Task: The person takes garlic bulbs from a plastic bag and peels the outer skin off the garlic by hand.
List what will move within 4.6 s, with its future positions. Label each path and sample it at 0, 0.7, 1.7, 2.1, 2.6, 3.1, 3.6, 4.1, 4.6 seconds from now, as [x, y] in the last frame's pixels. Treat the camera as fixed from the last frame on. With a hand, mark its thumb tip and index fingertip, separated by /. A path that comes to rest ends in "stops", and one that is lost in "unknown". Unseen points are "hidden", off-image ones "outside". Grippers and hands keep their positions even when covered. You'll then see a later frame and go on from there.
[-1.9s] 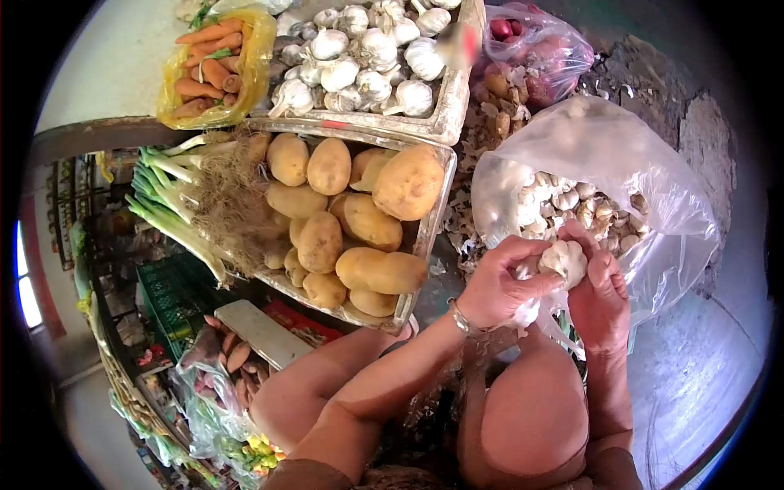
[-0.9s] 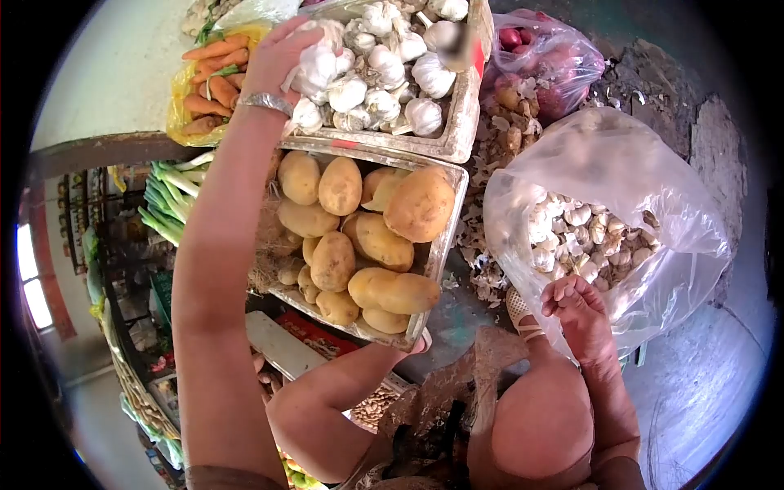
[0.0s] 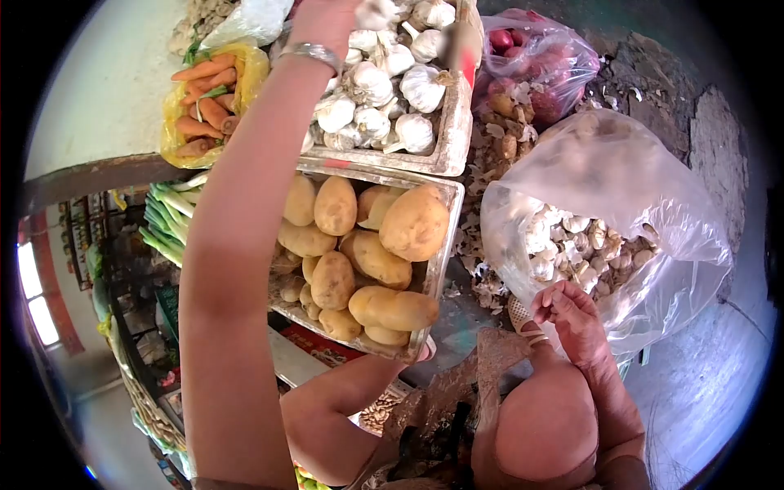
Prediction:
white garlic bulb: [375, 12] [396, 24] [396, 24] [396, 24] [396, 24] [396, 24] hidden hidden hidden
clear plastic bag of garlic: [603, 228] [603, 228] [603, 228] [603, 228] [603, 228] [603, 228] [603, 228] [592, 246] [593, 248]
left hand: outside [386, 2]/outside [324, 28]/[325, 22] [352, 148]/[375, 116] [360, 136]/[363, 118] [466, 243]/[477, 210] [544, 334]/[561, 317] [546, 345]/[562, 340] [551, 337]/[569, 329]
right hand: [557, 292]/[550, 303] [573, 281]/[565, 295] [566, 285]/[557, 293] [558, 289]/[546, 286] [563, 301]/[550, 299] [615, 289]/[616, 278] [629, 308]/[637, 282] [598, 335]/[595, 326] [616, 328]/[613, 316]

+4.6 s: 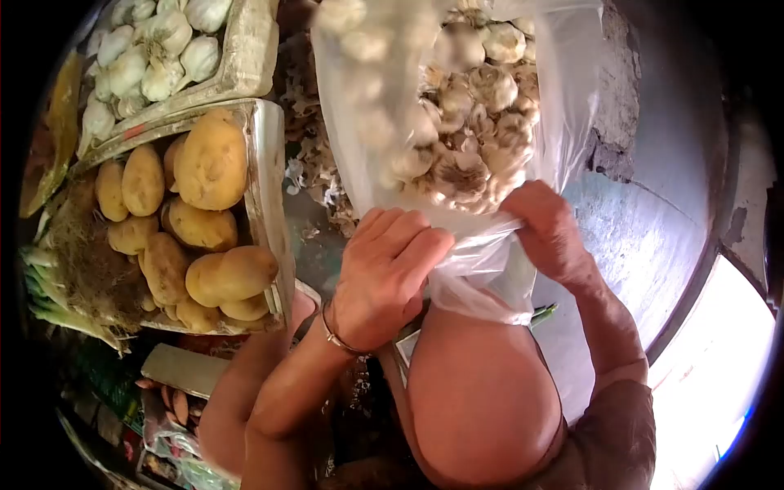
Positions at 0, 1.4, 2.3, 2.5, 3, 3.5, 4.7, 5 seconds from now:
clear plastic bag of garlic: [453, 129] [440, 135] [438, 122] stops
garlic bulb with gray patches: hidden hidden hidden hidden hidden hidden [480, 147] [330, 458]
left hand: [424, 251]/[445, 234] [370, 223]/[363, 172] [397, 222]/[390, 163] [395, 239]/[392, 183] [398, 263]/[398, 209] [396, 298]/[396, 242] [270, 463]/[234, 448] outside/[232, 450]
right hand: [513, 219]/[505, 205] [422, 76]/[404, 52] [472, 53]/[488, 42] [490, 57]/[497, 43] [454, 61]/[468, 43] [495, 60]/[494, 36] [453, 177]/[483, 109] outside/[281, 421]

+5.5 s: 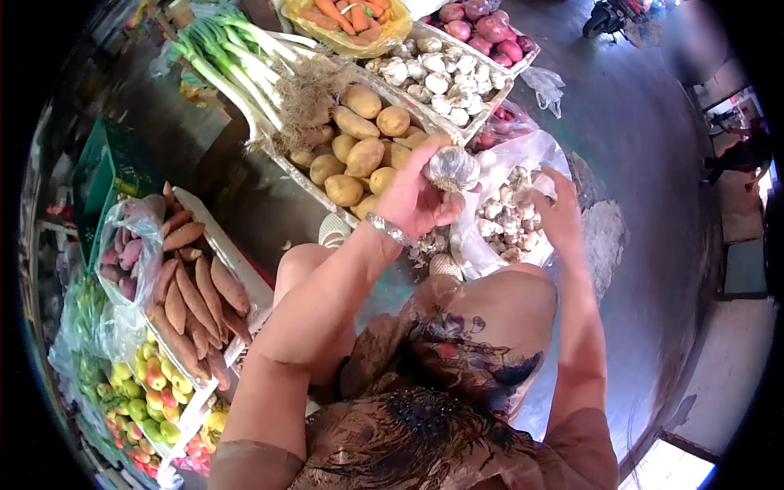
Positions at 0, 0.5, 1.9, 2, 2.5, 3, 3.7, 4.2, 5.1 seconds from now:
garlic bulb with gray patches: [451, 169] [434, 146] [390, 143] [390, 146] [393, 156] [401, 157] [407, 159] [408, 177] [409, 172]
left hand: [430, 136]/[469, 161] [404, 128]/[430, 118] [411, 162]/[395, 113] [406, 165]/[393, 119] [401, 175]/[393, 131] [406, 178]/[413, 136] [405, 177]/[413, 136] [409, 179]/[417, 153] [419, 167]/[413, 151]
right hand: [538, 191]/[551, 168] [452, 157]/[451, 137] [413, 144]/[420, 130] [417, 145]/[418, 129] [421, 156]/[420, 147] [445, 142]/[444, 137] [432, 150]/[431, 135] [432, 166]/[431, 165] [437, 162]/[439, 153]

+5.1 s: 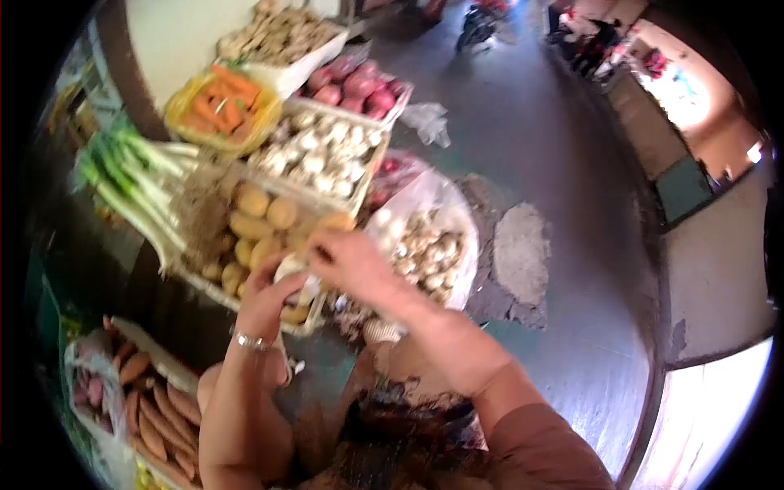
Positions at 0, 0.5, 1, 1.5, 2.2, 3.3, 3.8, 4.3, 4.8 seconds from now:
garlic bulb with gray patches: [295, 276] [297, 273] [284, 272] [288, 263] [289, 262] [282, 252] [283, 253] [278, 260] [283, 265]
left hand: [300, 270]/[295, 252] [305, 289]/[293, 239] [287, 285]/[287, 243] [268, 256]/[279, 243] [286, 270]/[283, 240] [274, 262]/[267, 231] [284, 274]/[273, 226] [301, 286]/[277, 228] [298, 289]/[279, 231]
right hand: [316, 259]/[316, 249] [324, 244]/[326, 238] [331, 261]/[329, 250] [300, 271]/[299, 256] [302, 262]/[299, 245] [300, 261]/[304, 234] [312, 253]/[301, 235] [301, 255]/[294, 246] [303, 255]/[302, 250]

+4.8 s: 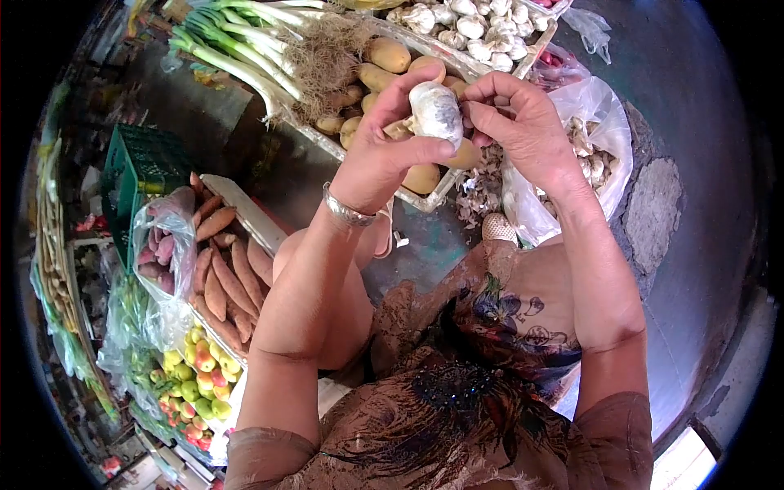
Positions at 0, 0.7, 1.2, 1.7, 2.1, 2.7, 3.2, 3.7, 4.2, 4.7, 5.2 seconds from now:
left hand: [451, 149]/[436, 73] [454, 143]/[436, 70] [437, 138]/[443, 73] [443, 143]/[446, 78] [439, 143]/[439, 75] [459, 163]/[452, 81] [464, 159]/[455, 87] [455, 141]/[452, 85] [454, 136]/[454, 97] [404, 82]/[457, 126] [417, 89]/[451, 112]
right hand: [466, 109]/[463, 103] [468, 115]/[467, 114] [458, 118]/[460, 107] [467, 121]/[472, 117] [465, 115]/[471, 117] [467, 124]/[465, 118] [461, 129]/[462, 120] [473, 117]/[466, 110] [464, 122]/[460, 110] [463, 123]/[466, 114] [458, 119]/[457, 93]

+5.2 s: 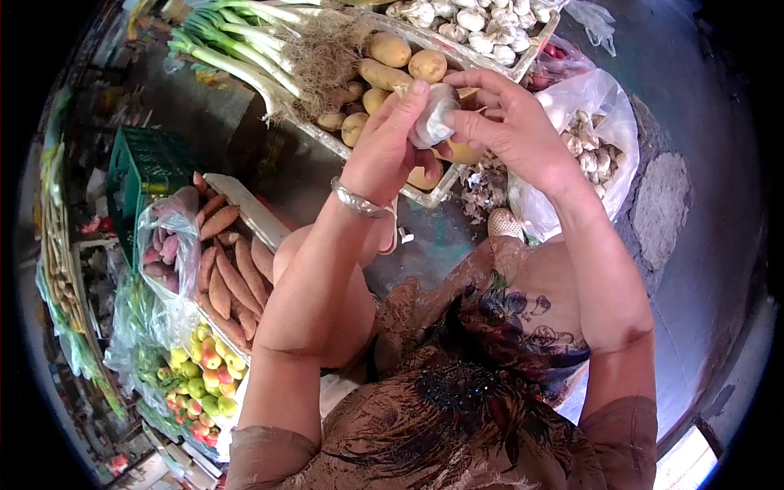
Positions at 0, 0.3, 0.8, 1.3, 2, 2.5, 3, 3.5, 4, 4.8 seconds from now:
garlic bulb with gray patches: [432, 115] [438, 103] [443, 109] [462, 119] [477, 31] hidden hidden hidden hidden hidden
garlic bulb with tan stem: hidden hidden hidden hidden hidden hidden [589, 160] [571, 154] [535, 161] [531, 166]
left hand: [412, 83]/[450, 106] [419, 102]/[435, 85] [435, 112]/[435, 88] [405, 102]/[410, 95] [438, 122]/[448, 108] [471, 150]/[483, 139] [532, 161]/[542, 156] [517, 164]/[526, 156] [540, 173]/[539, 136] [531, 168]/[532, 143]
right hand: [456, 113]/[455, 86] [466, 111]/[456, 80] [449, 143]/[450, 87] [450, 117]/[458, 115] [472, 35]/[480, 22] [577, 193]/[575, 188] [579, 162]/[598, 158] [587, 154]/[575, 155] [537, 145]/[526, 152] [533, 151]/[529, 152]

